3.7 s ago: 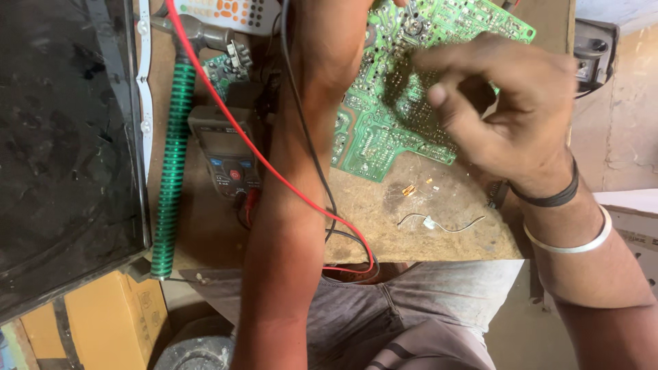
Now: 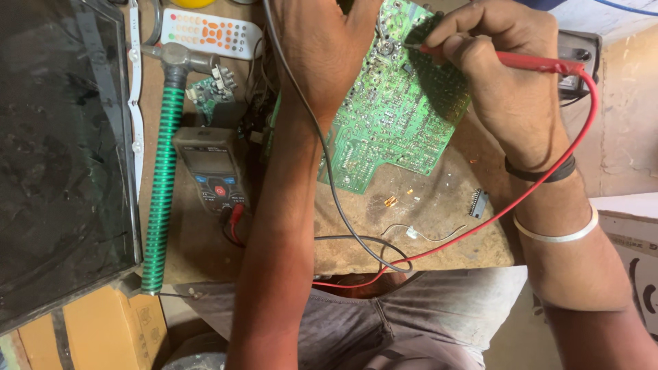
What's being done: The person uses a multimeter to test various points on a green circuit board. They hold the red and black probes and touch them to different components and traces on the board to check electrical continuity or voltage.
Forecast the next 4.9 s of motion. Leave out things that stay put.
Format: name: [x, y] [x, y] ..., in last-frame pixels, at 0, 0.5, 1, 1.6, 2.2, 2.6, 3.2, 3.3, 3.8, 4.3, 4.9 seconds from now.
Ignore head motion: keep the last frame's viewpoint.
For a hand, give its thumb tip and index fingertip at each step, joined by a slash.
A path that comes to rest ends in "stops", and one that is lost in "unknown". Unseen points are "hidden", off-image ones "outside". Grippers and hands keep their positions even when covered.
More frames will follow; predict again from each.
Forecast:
red multimeter probe: [514, 61] [510, 60] [511, 53] [510, 61] [517, 64] [509, 69] [522, 59] [513, 62] [508, 66] [498, 72] [507, 62]
right hand: [461, 41]/[436, 43] [455, 46]/[436, 44] [454, 44]/[434, 48] [454, 48]/[437, 49] [458, 61]/[439, 59] [452, 65]/[435, 60] [459, 54]/[453, 46] [452, 61]/[447, 53] [446, 66]/[440, 56] [435, 70]/[432, 60] [448, 60]/[440, 60]

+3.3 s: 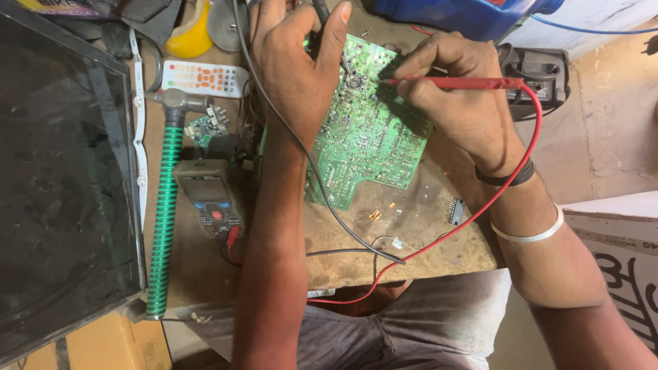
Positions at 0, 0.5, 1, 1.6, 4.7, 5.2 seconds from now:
red multimeter probe: [460, 83] [455, 87] [447, 92] [455, 83] [452, 87] [450, 88]
left hand: [349, 7]/[313, 41] [349, 10]/[313, 44] [345, 10]/[317, 30] [337, 14]/[320, 29] [341, 24]/[316, 38] unknown
right hand: [409, 85]/[404, 79] [405, 90]/[398, 82] [396, 94]/[392, 86] [406, 85]/[400, 86] [401, 90]/[391, 83] [394, 89]/[394, 83]

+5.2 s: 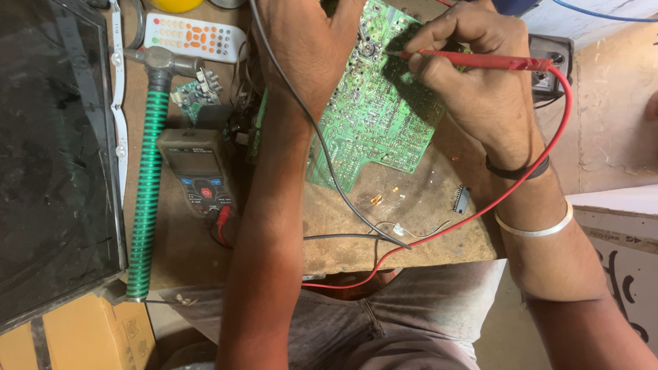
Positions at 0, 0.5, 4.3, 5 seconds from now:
red multimeter probe: [481, 61] [485, 59] [437, 38] [437, 38]
right hand: [417, 59]/[417, 51] [425, 65]/[416, 58] [363, 205]/[354, 186] [361, 200]/[365, 181]

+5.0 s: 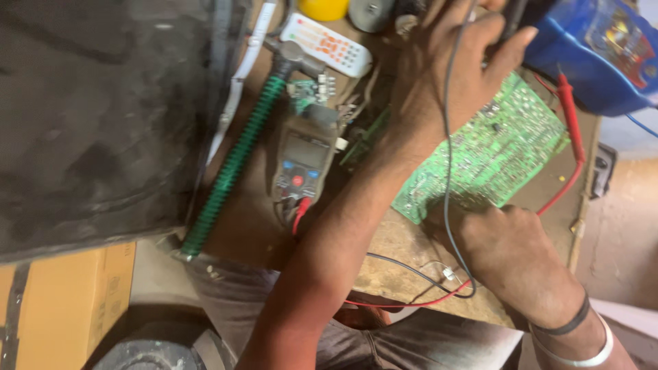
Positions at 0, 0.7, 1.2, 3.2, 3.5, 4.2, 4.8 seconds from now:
black multimeter probe: [513, 21] outside outside hidden hidden [559, 69] [574, 69]
small orange component: hidden [443, 221] [443, 224] [503, 201] [527, 144] [548, 126] [567, 110]
left hand: [532, 32]/[487, 43] [525, 27]/[494, 27] [528, 33]/[497, 34] unknown
right hand: [438, 232]/[442, 216] [470, 231]/[487, 231] [460, 232]/[461, 223] [509, 201]/[524, 202] [537, 143]/[542, 151] [547, 124]/[560, 129] [550, 119]/[586, 103]

